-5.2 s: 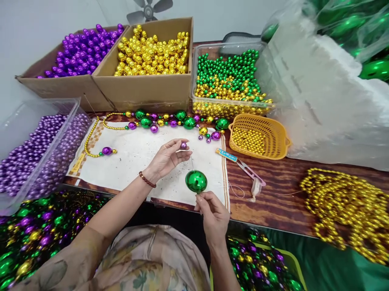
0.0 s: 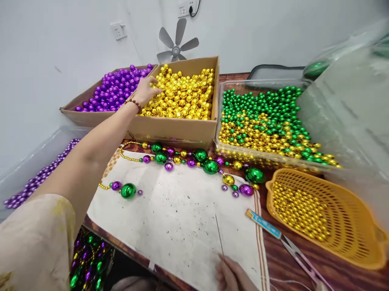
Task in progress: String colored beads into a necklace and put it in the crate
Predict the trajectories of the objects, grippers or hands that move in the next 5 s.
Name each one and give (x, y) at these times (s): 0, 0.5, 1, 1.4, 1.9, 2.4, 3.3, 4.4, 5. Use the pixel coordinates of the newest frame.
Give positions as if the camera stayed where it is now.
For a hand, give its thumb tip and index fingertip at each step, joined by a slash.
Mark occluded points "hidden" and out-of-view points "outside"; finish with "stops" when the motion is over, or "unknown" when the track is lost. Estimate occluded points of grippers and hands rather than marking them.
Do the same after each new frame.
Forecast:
long threaded beading needle: hidden (215, 233) (216, 232) (223, 248) (202, 267) (186, 261) (186, 266) (208, 244) (242, 247)
medium gold bead: hidden hidden (179, 175) (184, 226) (177, 249) (168, 240) (174, 264) (206, 261) (238, 273)
left hand: (163, 93)/(158, 89) (194, 182)/(199, 171) (178, 172)/(181, 165) (183, 226)/(189, 211) (184, 263)/(182, 238) (167, 248)/(173, 225) (176, 278)/(178, 247) (215, 283)/(210, 247) (224, 191)/(227, 188)

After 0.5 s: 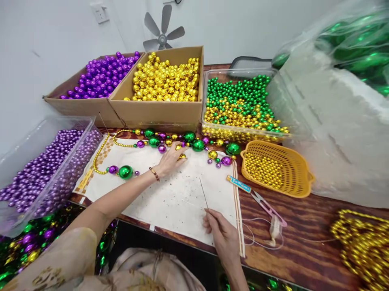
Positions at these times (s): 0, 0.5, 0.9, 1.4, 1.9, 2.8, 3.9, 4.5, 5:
long threaded beading needle: (204, 194) (205, 193) (210, 200) (194, 217) (182, 217) (182, 218) (198, 199) (224, 198) (219, 199)
medium gold bead: hidden (173, 150) (179, 185) (175, 199) (168, 192) (174, 206) (197, 209) (221, 216) (218, 216)
left hand: (186, 159)/(189, 150) (172, 147)/(174, 143) (179, 184)/(183, 175) (181, 208)/(178, 191) (168, 195)/(171, 182) (176, 213)/(176, 195) (204, 218)/(200, 199) (210, 163)/(213, 161) (208, 166)/(208, 164)
right hand: (209, 214)/(204, 211) (208, 214)/(204, 209) (208, 226)/(205, 222) (194, 248)/(191, 243) (186, 249)/(183, 247) (182, 238)/(177, 238) (197, 225)/(195, 225) (220, 229)/(216, 232) (220, 229)/(215, 231)

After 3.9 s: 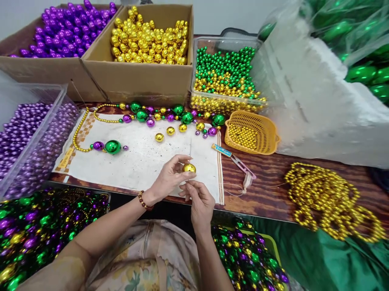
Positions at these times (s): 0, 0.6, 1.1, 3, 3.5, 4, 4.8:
long threaded beading needle: (190, 162) (212, 160) (208, 162) hidden hidden hidden (210, 163)
medium gold bead: (189, 170) (209, 175) (207, 176) hidden hidden hidden (211, 176)
handful of small green beads: hidden hidden hidden hidden (224, 50) (223, 101) (188, 139)
left hand: (196, 174)/(191, 161) (200, 133)/(202, 132) (198, 136)/(198, 135) (228, 73)/(228, 65) (230, 54)/(230, 55) (238, 99)/(232, 104) (191, 135)/(192, 133)
right hand: (190, 183)/(187, 184) (208, 185)/(204, 188) (208, 185)/(204, 188) unknown

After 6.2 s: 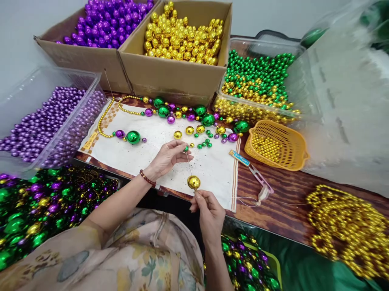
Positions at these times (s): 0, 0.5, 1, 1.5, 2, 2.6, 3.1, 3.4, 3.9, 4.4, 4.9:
long threaded beading needle: (191, 170) (192, 157) (196, 157) (192, 160) (185, 166) (184, 165) (188, 165) (186, 162) (196, 145) (206, 153) (209, 150)
medium gold bead: (194, 183) (191, 173) (195, 175) (193, 177) (188, 182) (187, 182) (189, 180) (188, 176) (196, 173) (211, 176) (213, 174)
small green bead: (186, 149) (192, 165) (196, 166) (192, 168) (186, 173) (185, 173) (189, 172) (187, 168) (196, 165) (210, 171) (212, 169)
medium purple bead: (171, 119) (171, 119) (175, 126) (182, 138) (182, 138) (183, 139) (190, 148) (186, 146) (197, 153) (207, 163) (209, 160)
left hand: (188, 145)/(188, 147) (197, 159)/(196, 162) (172, 119)/(177, 120) (183, 140)/(182, 126) (181, 137)/(181, 131) (181, 135)/(183, 132) (189, 148)/(189, 140) (186, 146)/(186, 138) (195, 152)/(196, 142) (239, 94)/(239, 99) (228, 106)/(233, 105)
right hand: (196, 191)/(194, 195) (189, 183)/(188, 186) (195, 182)/(193, 186) (194, 185)/(191, 189) (190, 191)/(186, 194) (189, 190)/(185, 194) (190, 186)/(186, 189) (190, 184)/(186, 188) (197, 178)/(193, 181) (217, 181)/(208, 183) (217, 179)/(210, 182)

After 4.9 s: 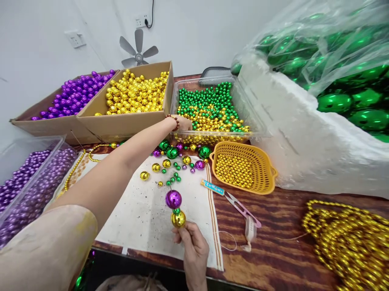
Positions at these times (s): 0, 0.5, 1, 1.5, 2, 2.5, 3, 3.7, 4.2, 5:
long threaded beading needle: (171, 188) (170, 186) (150, 197) (147, 196) (145, 196) (146, 196) (152, 238) (182, 213) (197, 213) hidden
medium gold bead: (178, 218) (175, 223) (160, 239) (157, 238) (154, 238) (155, 236) (153, 227) (146, 240) (142, 233) hidden
small green bead: (176, 211) (171, 214) (149, 229) (146, 229) (143, 228) (144, 226) (144, 218) (144, 225) (144, 230) hidden
medium purple bead: (173, 200) (170, 198) (150, 209) (148, 210) (145, 209) (146, 208) (142, 204) (166, 229) (160, 225) hidden
small gold bead: hidden (164, 162) (138, 189) (134, 190) (133, 190) (136, 189) (142, 193) (158, 208) (172, 221) hidden
left hand: (183, 137)/(187, 136) (166, 159)/(169, 156) (136, 187)/(139, 184) (134, 190)/(135, 186) (133, 189)/(134, 185) (136, 189)/(137, 186) (139, 189)/(144, 187) (180, 219)/(187, 210) (179, 222)/(178, 226) (157, 223)/(153, 227)
right hand: (182, 225)/(176, 230) (177, 235)/(174, 241) (162, 253)/(162, 260) (158, 253)/(158, 262) (155, 252)/(155, 261) (156, 250)/(156, 258) (154, 240)/(155, 245) (177, 215)/(182, 212) (186, 216)/(192, 213) unknown

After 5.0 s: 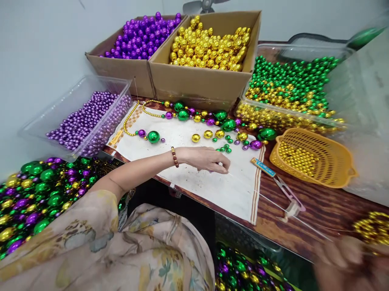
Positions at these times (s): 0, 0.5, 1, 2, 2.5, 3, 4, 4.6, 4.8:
long threaded beading needle: hidden hidden outside (319, 234) (307, 225) (267, 181) (255, 193) (215, 175) (215, 174)
large green bead: hidden hidden hidden hidden (343, 194) (251, 182) (236, 168) (225, 140) (224, 141)
left hand: (226, 175)/(220, 177) (191, 158)/(190, 159) (200, 158)/(206, 154) outside (345, 204)/(369, 183) (253, 194)/(256, 173) (237, 179)/(243, 161) (223, 136)/(229, 128) (221, 134)/(228, 129)

